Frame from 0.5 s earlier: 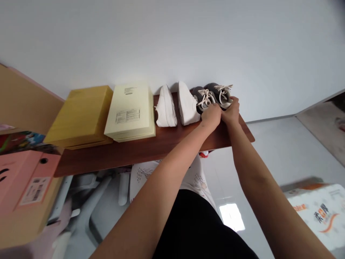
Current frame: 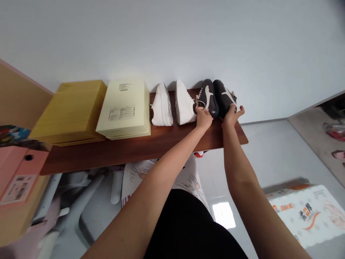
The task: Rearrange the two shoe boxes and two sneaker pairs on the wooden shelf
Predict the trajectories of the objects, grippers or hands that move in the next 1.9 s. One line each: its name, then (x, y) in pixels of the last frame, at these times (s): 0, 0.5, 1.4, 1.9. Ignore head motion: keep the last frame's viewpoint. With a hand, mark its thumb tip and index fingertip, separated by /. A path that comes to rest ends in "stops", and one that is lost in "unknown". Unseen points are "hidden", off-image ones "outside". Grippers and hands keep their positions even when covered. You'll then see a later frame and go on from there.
left hand: (208, 108)/(204, 104) (173, 150)/(175, 138) (27, 145)/(19, 141) (6, 122)/(40, 125)

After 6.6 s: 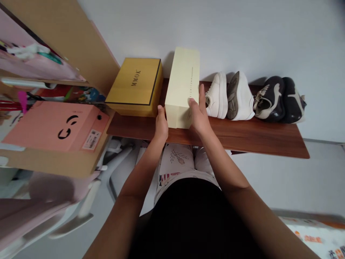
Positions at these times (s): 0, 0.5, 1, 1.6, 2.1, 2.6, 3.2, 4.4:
right hand: (191, 97)/(199, 82) (213, 106)/(211, 96) unknown

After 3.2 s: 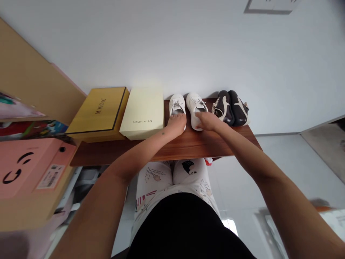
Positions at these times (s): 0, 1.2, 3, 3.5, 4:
black sneaker with cream stripe: (223, 108) (221, 107) (214, 112) stops
black sneaker with cream stripe: (239, 108) (239, 106) (231, 112) stops
left hand: (181, 130)/(183, 120) (228, 127)/(223, 117) (165, 179)/(162, 184) (111, 141)/(109, 144) unknown
right hand: (197, 127)/(196, 120) (232, 122)/(242, 119) unknown

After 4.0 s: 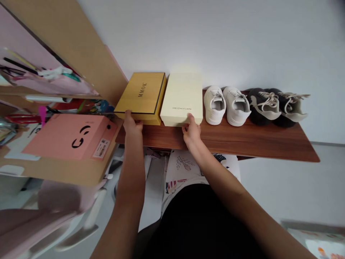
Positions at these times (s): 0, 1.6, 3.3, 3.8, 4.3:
cream shoe box: (183, 98) (189, 101) stops
black sneaker with cream stripe: (264, 106) (264, 106) (267, 103) (272, 97) (267, 102)
black sneaker with cream stripe: (289, 108) (289, 108) hidden (294, 102) (289, 104)
right hand: (190, 113)/(191, 119) (181, 134)/(178, 132) unknown

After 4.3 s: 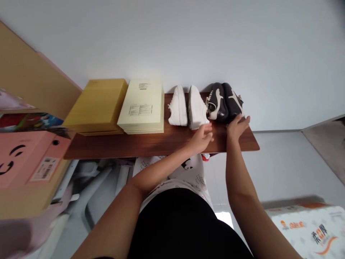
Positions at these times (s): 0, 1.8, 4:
mustard yellow shoe box: (97, 106) (97, 106) (78, 107)
left hand: (210, 133)/(210, 125) (57, 109)/(75, 110) (40, 115)/(57, 112)
right hand: (240, 115)/(247, 116) (97, 118)/(119, 109) (74, 112)/(100, 101)

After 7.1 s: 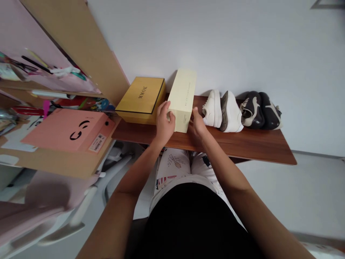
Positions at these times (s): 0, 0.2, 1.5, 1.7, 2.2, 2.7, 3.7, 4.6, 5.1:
white sneaker: (212, 109) (212, 109) (212, 109) (212, 109) (212, 109) (212, 109) (209, 105) (207, 104) (206, 108)
white sneaker: (231, 113) (231, 113) (231, 113) (231, 113) (231, 113) (231, 113) (228, 109) (223, 108) (224, 109)
left hand: (172, 112)/(170, 102) (173, 112)/(170, 103) (165, 115)/(163, 113) (165, 115)/(162, 112) (162, 113)/(161, 111) (208, 134)/(204, 120) (211, 126)/(214, 116) (207, 124)/(211, 115) (245, 127)/(244, 114)

